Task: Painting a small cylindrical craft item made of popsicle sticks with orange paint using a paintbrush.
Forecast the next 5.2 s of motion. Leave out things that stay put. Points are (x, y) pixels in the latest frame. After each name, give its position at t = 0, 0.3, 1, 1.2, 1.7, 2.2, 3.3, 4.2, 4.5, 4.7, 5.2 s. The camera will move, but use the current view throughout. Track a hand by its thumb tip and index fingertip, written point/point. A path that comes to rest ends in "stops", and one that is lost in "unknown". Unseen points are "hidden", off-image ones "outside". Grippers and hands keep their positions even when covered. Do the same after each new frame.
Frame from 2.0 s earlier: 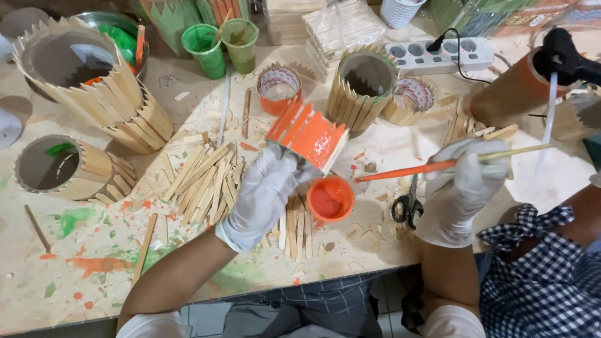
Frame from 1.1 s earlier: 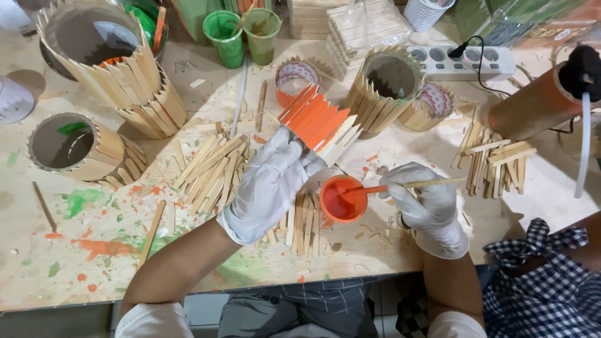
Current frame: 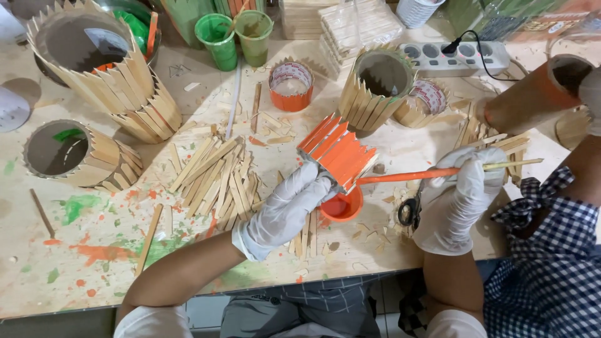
long orange paintbrush: (449, 171) (446, 170) (444, 175) (466, 161) (463, 168) (473, 156) (448, 180) (452, 175) (469, 162) (451, 167) (473, 156)
left hand: (322, 188)/(328, 154) (322, 186)/(332, 173) (324, 185)/(336, 158) (324, 182)/(340, 165) (324, 183)/(340, 156) (323, 182)/(337, 154) (314, 179)/(309, 181) (318, 174)/(317, 175) (318, 174)/(321, 170) (316, 174)/(333, 157) (315, 171)/(328, 158)
right hand: (469, 158)/(470, 167) (467, 153)/(467, 158) (467, 159)/(471, 171) (484, 152)/(488, 158) (488, 151)/(483, 164) (491, 147)/(495, 149) (463, 178)/(466, 176) (466, 169)/(472, 167) (484, 157)/(487, 158) (466, 164)/(471, 160) (486, 151)/(491, 151)

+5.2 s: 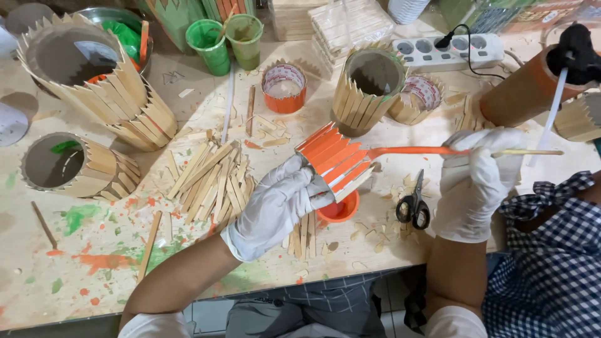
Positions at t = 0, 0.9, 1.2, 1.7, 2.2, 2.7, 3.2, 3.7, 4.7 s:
small orange-painted popsicle stick cylinder: (334, 161) (331, 158) (331, 159) (311, 140) (301, 136) (309, 147) (321, 156) (325, 161) (324, 161)
long orange paintbrush: (465, 151) (427, 173) (435, 169) (461, 168) (390, 189) (403, 170) (429, 167) (431, 162) (432, 161)
left hand: (308, 174)/(319, 160) (308, 174)/(305, 171) (310, 174)/(299, 179) (308, 170)/(310, 116) (301, 141)/(306, 113) (297, 154)/(309, 123) (315, 177)/(324, 148) (312, 185)/(315, 155) (313, 179)/(325, 165)
right hand: (478, 146)/(483, 146) (446, 171)/(453, 165) (453, 169)/(459, 163) (465, 166)/(474, 160) (373, 197)/(380, 189) (385, 175)/(391, 169) (458, 157)/(459, 149) (451, 154)/(445, 150) (449, 143)/(441, 153)

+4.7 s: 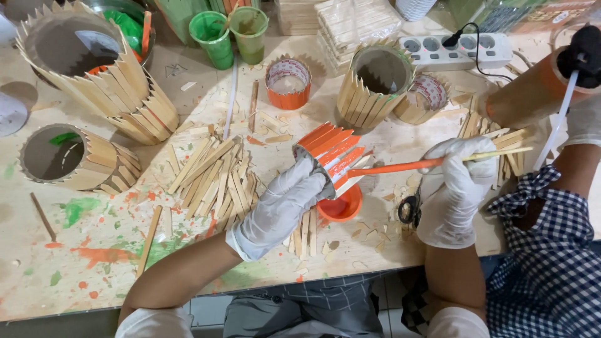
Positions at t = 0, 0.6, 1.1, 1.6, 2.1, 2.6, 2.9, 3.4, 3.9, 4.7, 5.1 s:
long orange paintbrush: (439, 161) (438, 162) (443, 159) (475, 148) (459, 156) (465, 151) (440, 172) (441, 170) (420, 170) (425, 168) (425, 167)
left hand: (318, 178)/(331, 163) (319, 177)/(327, 166) (318, 180)/(329, 160) (318, 179)/(330, 158) (319, 179)/(332, 158) (315, 178)/(328, 162) (317, 175)/(316, 172) (315, 176)/(322, 163) (326, 173)/(324, 144) (320, 174)/(335, 135) (314, 177)/(326, 151)
right hand: (456, 143)/(449, 154) (442, 154)/(449, 155) (451, 148)/(456, 149) (486, 140)/(491, 145) (471, 146)/(475, 148) (476, 147)/(481, 146) (453, 168)/(459, 163) (441, 171)/(448, 166) (425, 154)/(436, 162) (435, 152)/(446, 160) (435, 149)/(446, 157)

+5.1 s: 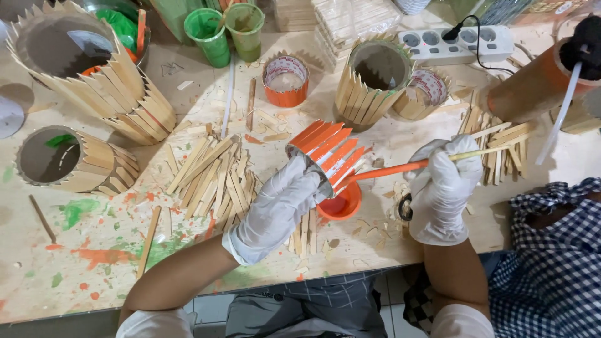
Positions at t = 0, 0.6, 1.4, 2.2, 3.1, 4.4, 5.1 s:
long orange paintbrush: (424, 164) (423, 166) (449, 146) (424, 174) (434, 166) (416, 173) (427, 166)
left hand: (311, 177)/(323, 150) (310, 179)/(322, 150) (310, 177)/(320, 147) (309, 166)/(320, 145) (304, 165)/(308, 162) (299, 161)/(312, 153) (300, 160)/(325, 132)
right hand: (434, 147)/(446, 154) (430, 150)/(441, 161) (462, 133)/(466, 129) (432, 153)/(446, 164) (433, 162)/(450, 161) (422, 165)/(437, 162) (431, 155)/(447, 157)

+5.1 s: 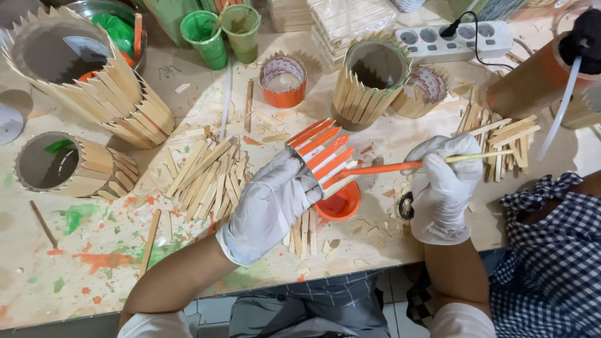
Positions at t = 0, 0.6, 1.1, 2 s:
small orange-painted popsicle stick cylinder: (322, 157) (321, 156) (305, 133) (296, 137)
long orange paintbrush: (425, 163) (434, 159) (468, 152) (377, 187)
left hand: (296, 161)/(321, 132) (293, 156)/(323, 130) (303, 169)/(308, 124) (282, 130)/(287, 116)
right hand: (430, 153)/(445, 154) (446, 147)/(457, 145) (494, 133)/(488, 141) (359, 188)/(362, 191)

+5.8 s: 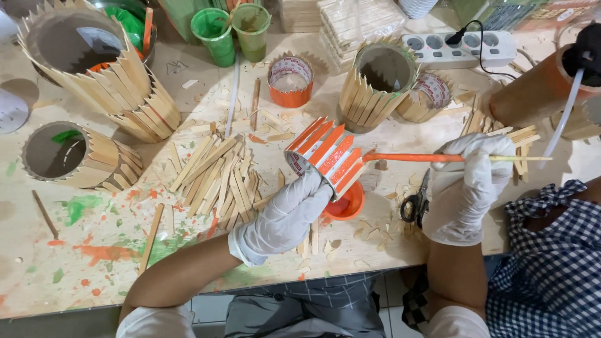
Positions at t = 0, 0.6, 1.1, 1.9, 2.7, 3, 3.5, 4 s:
long orange paintbrush: (456, 158) (455, 152) (434, 174) (433, 172) (441, 175) (438, 173) (437, 168) (459, 151)
left hand: (326, 191)/(340, 168) (325, 194)/(338, 162) (315, 193)/(314, 158) (319, 188)/(323, 150) (320, 190)/(326, 153) (320, 187)/(329, 153) (323, 185)/(336, 175) (321, 185)/(319, 190)
right hand: (477, 146)/(476, 156) (477, 143)/(473, 142) (449, 168)/(448, 170) (446, 169)/(443, 169) (452, 169)/(454, 170) (451, 168)/(452, 168) (450, 163)/(450, 162) (473, 145)/(466, 147)

